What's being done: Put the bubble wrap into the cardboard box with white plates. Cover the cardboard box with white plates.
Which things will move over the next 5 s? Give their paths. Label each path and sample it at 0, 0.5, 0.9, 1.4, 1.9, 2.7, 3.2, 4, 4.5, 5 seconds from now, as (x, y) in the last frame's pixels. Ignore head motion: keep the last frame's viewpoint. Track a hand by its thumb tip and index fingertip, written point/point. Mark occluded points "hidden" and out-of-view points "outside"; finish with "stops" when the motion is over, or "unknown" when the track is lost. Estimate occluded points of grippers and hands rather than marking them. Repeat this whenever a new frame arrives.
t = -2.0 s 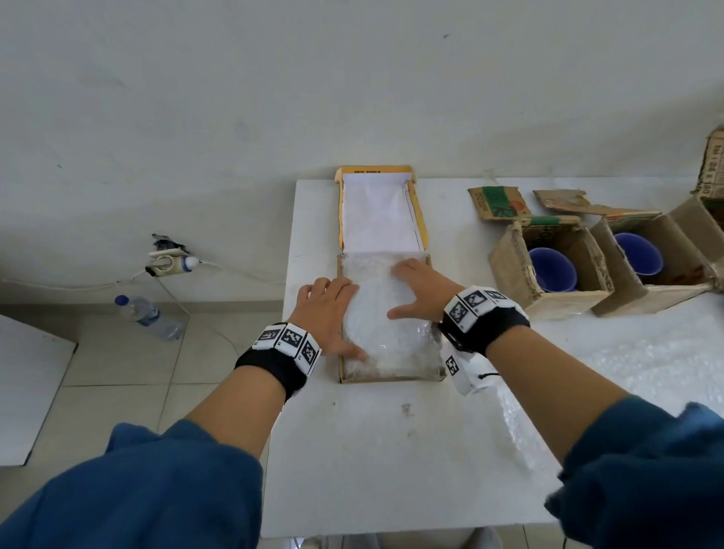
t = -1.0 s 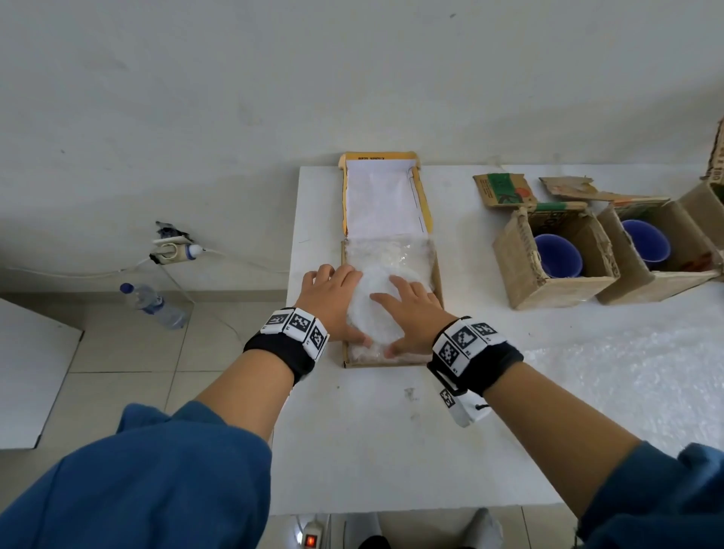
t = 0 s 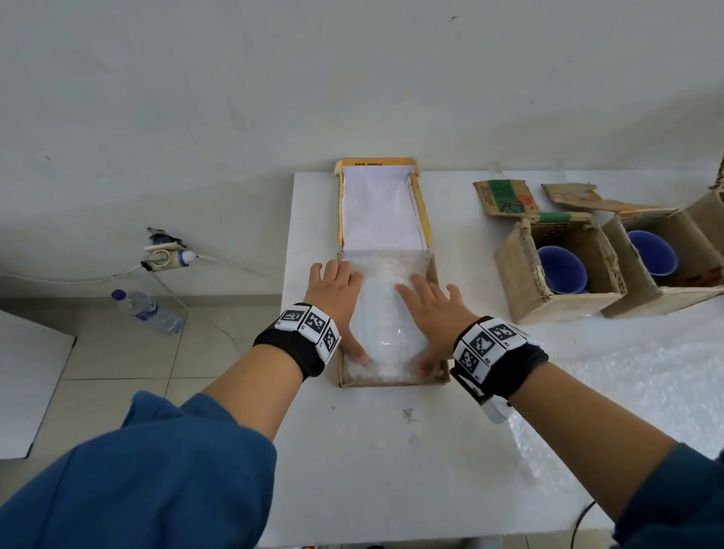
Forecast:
flat brown cardboard box: (389, 306) (389, 306) (388, 302) (390, 288) (393, 292) (394, 317) (395, 327) (393, 334) stops
left hand: (368, 362)/(355, 279) (366, 362)/(367, 265) (359, 232)/(349, 228) (343, 211)/(345, 223) (323, 211)/(351, 233) (359, 299)/(341, 282) (354, 335)/(351, 335) (360, 356)/(337, 325) (387, 369)/(354, 325) (384, 370)/(355, 327)
right hand: (416, 371)/(401, 281) (398, 350)/(392, 258) (397, 360)/(391, 260) (397, 357)/(392, 262) (489, 213)/(453, 232) (428, 306)/(438, 285) (436, 347)/(431, 336) (434, 366)/(442, 327) (439, 384)/(450, 381) (444, 394)/(446, 401)

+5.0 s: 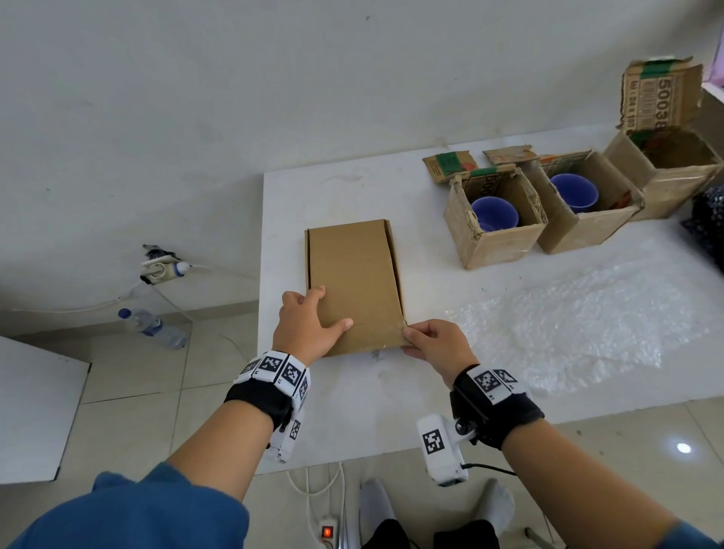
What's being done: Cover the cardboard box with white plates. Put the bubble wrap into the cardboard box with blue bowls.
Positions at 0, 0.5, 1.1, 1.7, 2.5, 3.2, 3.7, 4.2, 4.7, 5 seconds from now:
flat brown cardboard box: (354, 286) (355, 286) (354, 282) (351, 283) (352, 284) (352, 283) (349, 271) stops
left hand: (349, 318)/(322, 287) (345, 319)/(321, 286) (319, 344)/(312, 336) (317, 346)/(317, 344) (315, 346)/(316, 349) (321, 344)/(308, 292) (315, 327)/(315, 291) (403, 286)/(398, 266) (591, 328)/(566, 297) (592, 296)/(572, 295)
right hand: (404, 332)/(405, 336) (406, 328)/(402, 291) (404, 323)/(393, 290) (406, 323)/(392, 292) (404, 326)/(393, 292) (405, 325)/(392, 293) (399, 313)/(389, 286) (466, 274)/(463, 261) (631, 296)/(628, 284) (632, 283)/(626, 288)

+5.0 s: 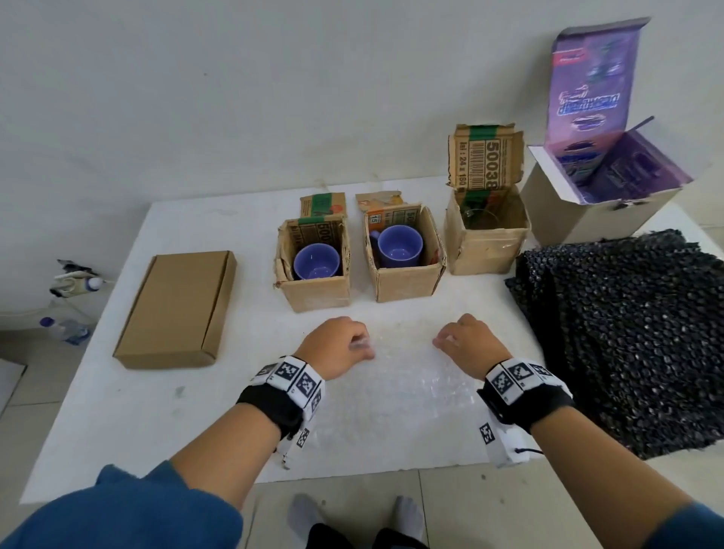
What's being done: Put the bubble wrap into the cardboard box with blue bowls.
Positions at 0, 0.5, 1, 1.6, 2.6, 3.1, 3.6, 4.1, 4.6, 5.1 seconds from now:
clear bubble wrap sheet: (402, 374) (344, 274) (300, 227) (285, 267) (291, 276) stops
clear bubble wrap sheet: hidden hidden hidden hidden hidden (341, 373) (341, 373) (380, 267) (320, 237) (303, 226)
left hand: (375, 352)/(362, 349) (350, 245)/(346, 247) (291, 211)/(281, 201) (280, 257)/(287, 240) (281, 256)/(286, 238) (308, 267)/(311, 260) (384, 370)/(376, 352) (368, 239)/(368, 248) (324, 219)/(305, 209) (307, 220)/(296, 215)
right hand: (435, 339)/(438, 343) (341, 271)/(346, 237) (312, 207)/(309, 197) (290, 277)/(290, 266) (299, 294)/(298, 286) (343, 270)/(334, 266) (433, 332)/(431, 320) (386, 232)/(388, 224) (334, 206)/(331, 200) (308, 220)/(312, 206)

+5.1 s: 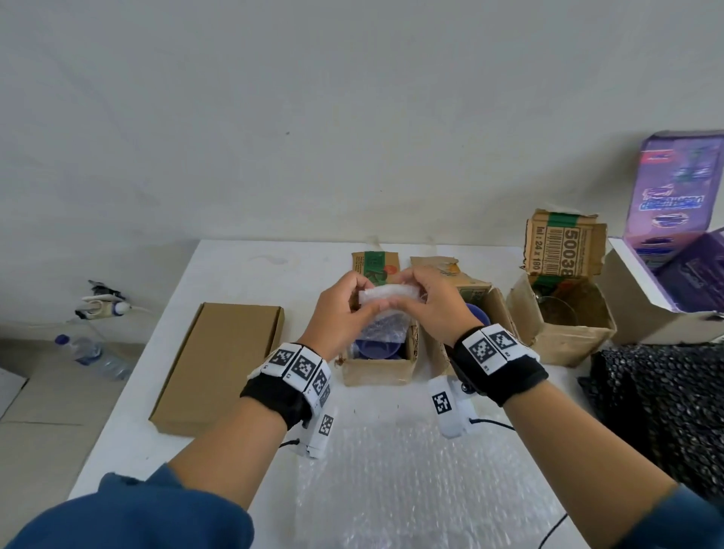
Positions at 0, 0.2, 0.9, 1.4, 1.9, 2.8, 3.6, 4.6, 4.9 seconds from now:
clear bubble wrap sheet: (387, 311) (393, 324) (379, 348) (381, 348) (388, 348) stops
clear bubble wrap sheet: hidden hidden hidden hidden (431, 477) (502, 448) (432, 331) (353, 292) (368, 296)
left hand: (387, 301)/(374, 293) (371, 311)/(370, 297) (351, 320)/(352, 294) (351, 320)/(353, 296) (377, 367)/(375, 357) (478, 400)/(468, 401) (392, 261)/(398, 266) (328, 252)/(344, 269) (348, 290)/(350, 282)
right hand: (387, 300)/(391, 284) (397, 312)/(393, 308) (394, 338)/(397, 345) (395, 350)/(395, 349) (432, 366)/(425, 358) (517, 397)/(517, 399) (464, 281)/(450, 261) (359, 328)/(354, 272) (390, 276)/(376, 270)

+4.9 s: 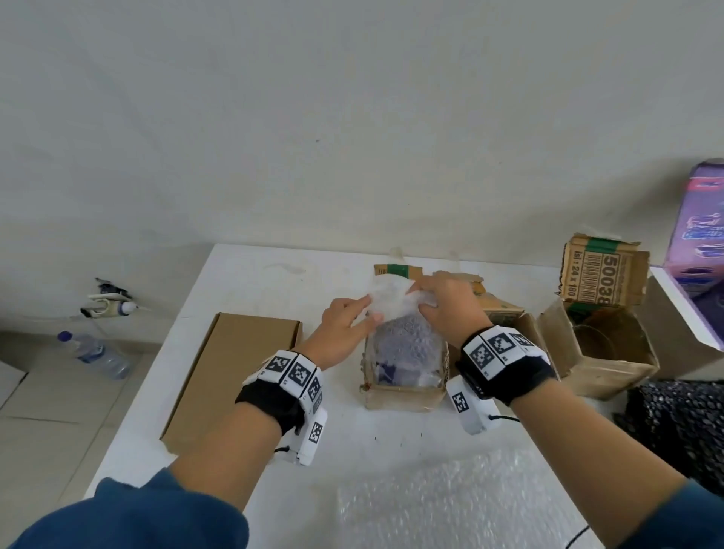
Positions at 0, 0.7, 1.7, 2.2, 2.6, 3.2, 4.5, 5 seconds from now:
clear bubble wrap sheet: (399, 319) (386, 310) (382, 334) (389, 327) stops
clear bubble wrap sheet: hidden hidden hidden (445, 507) (445, 507) (484, 473) (402, 331) (415, 311)
left hand: (377, 311)/(376, 300) (368, 331)/(377, 309) (369, 333)/(375, 306) (395, 362)/(395, 347) (477, 518)/(458, 479) (536, 465)/(528, 460) (411, 313)/(400, 272) (425, 295)/(407, 280)
right hand: (421, 298)/(407, 290) (374, 356)/(377, 327) (398, 351)/(378, 319) (451, 380)/(443, 369) (516, 508)/(534, 480) (546, 480)/(524, 443) (418, 342)/(419, 289) (429, 295)/(449, 283)

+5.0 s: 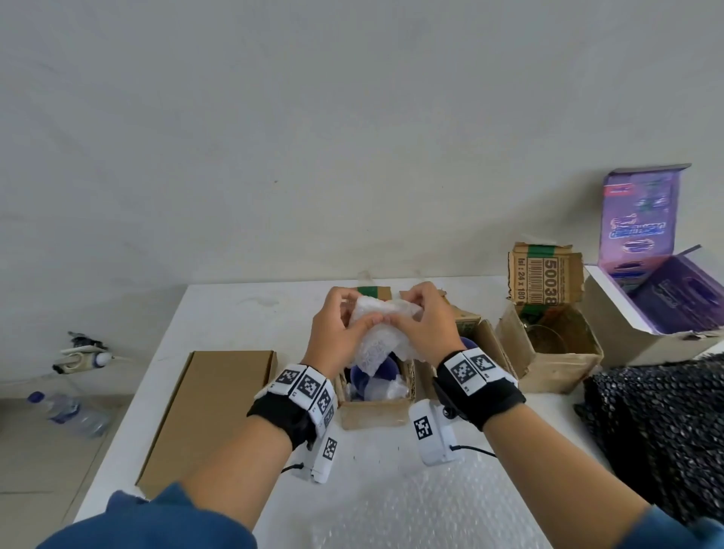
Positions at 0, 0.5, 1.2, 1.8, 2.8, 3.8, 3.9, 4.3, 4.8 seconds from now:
clear bubble wrap sheet: (380, 328) (380, 341) (393, 340) (387, 348) (389, 357) stops
clear bubble wrap sheet: (419, 515) (419, 515) (419, 515) (419, 515) (419, 515) (419, 515) (386, 545) (387, 528) (445, 479)
left hand: (381, 311)/(364, 299) (389, 327)/(375, 321) (387, 360)/(391, 337) (387, 344)/(384, 339) (392, 360)/(395, 343) (337, 513)/(326, 515) (338, 497)/(326, 504) (375, 438)/(385, 459) (435, 457)/(434, 453)
right hand: (386, 311)/(403, 298) (406, 333)/(394, 311) (406, 364)/(405, 338) (408, 375)/(405, 333) (404, 373)/(404, 339) (414, 542)/(443, 498) (414, 532)/(442, 498) (359, 513)/(384, 450) (462, 453)/(457, 435)

